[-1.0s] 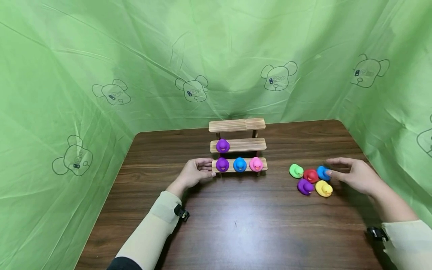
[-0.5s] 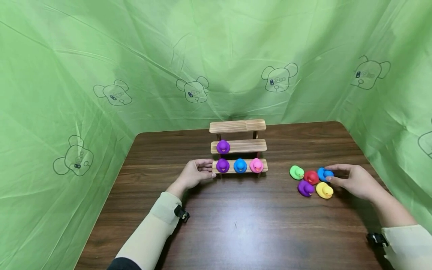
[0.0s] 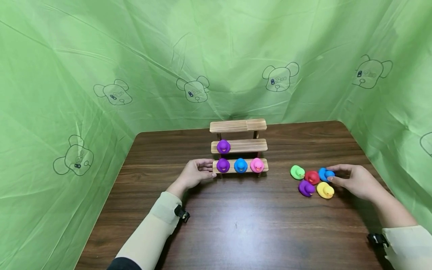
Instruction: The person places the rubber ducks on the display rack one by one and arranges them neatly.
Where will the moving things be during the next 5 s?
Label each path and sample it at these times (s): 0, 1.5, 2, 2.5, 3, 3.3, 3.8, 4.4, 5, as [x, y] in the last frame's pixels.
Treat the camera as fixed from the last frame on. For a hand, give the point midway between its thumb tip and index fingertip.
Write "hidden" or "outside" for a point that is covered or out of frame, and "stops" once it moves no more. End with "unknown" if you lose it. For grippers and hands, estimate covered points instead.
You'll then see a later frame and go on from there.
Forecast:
blue rubber duck: [326, 175] [306, 155] [289, 149] [271, 146] [256, 144] [249, 145] [242, 145] stops
right hand: [328, 174] [310, 154] [291, 149] [271, 145] [256, 144] [249, 144] [240, 143] [237, 143] [241, 143]

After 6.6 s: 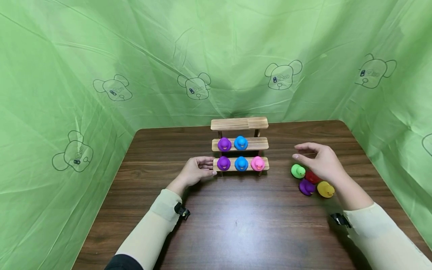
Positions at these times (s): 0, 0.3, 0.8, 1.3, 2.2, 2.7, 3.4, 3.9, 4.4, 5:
yellow rubber duck: [325, 190] [325, 190] [325, 190] [325, 190] [328, 188] [326, 179] [305, 160] [288, 152] [275, 145] [261, 142]
right hand: [294, 152] [303, 158] [321, 169] [325, 183] [328, 188] [327, 179] [305, 161] [288, 152] [275, 145] [261, 141]

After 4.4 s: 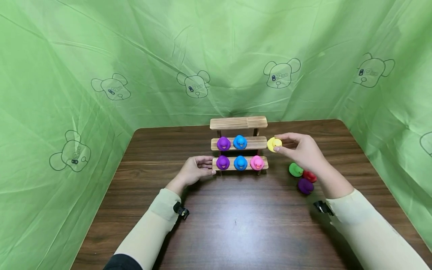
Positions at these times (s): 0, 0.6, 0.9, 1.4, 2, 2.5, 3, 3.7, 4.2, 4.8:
yellow rubber duck: [274, 144] [261, 141] stops
right hand: [274, 144] [260, 140] [257, 140] [257, 140] [258, 140] [272, 138] [286, 146] [299, 165] [299, 169] [300, 162]

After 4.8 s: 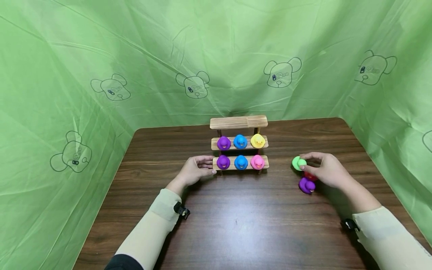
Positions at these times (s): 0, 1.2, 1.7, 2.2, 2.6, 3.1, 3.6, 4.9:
green rubber duck: [299, 164] [260, 127] [242, 120] [227, 120] [222, 122] stops
right hand: [301, 163] [261, 125] [241, 118] [225, 117] [220, 118] [220, 118] [227, 118] [281, 136]

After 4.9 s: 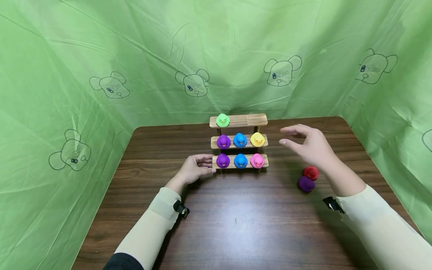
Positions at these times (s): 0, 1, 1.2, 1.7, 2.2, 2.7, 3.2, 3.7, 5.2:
red rubber duck: [311, 173] [311, 173] [310, 173] [311, 172] [312, 172] [310, 166] [306, 156] [291, 138] [250, 117]
right hand: [281, 135] [311, 165] [311, 168] [309, 172] [310, 173] [310, 167] [307, 156] [292, 139] [249, 116]

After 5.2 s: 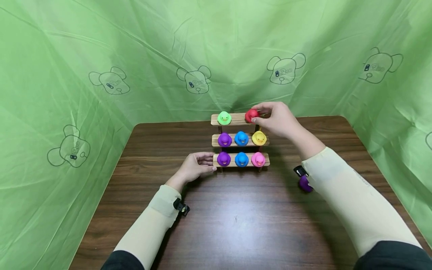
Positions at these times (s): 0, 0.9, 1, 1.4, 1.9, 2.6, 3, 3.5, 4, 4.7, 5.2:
red rubber duck: [252, 116] [241, 117] stops
right hand: [251, 115] [241, 115] [241, 115] [241, 115] [245, 114] [280, 131] [296, 157] [305, 177] [305, 187] stops

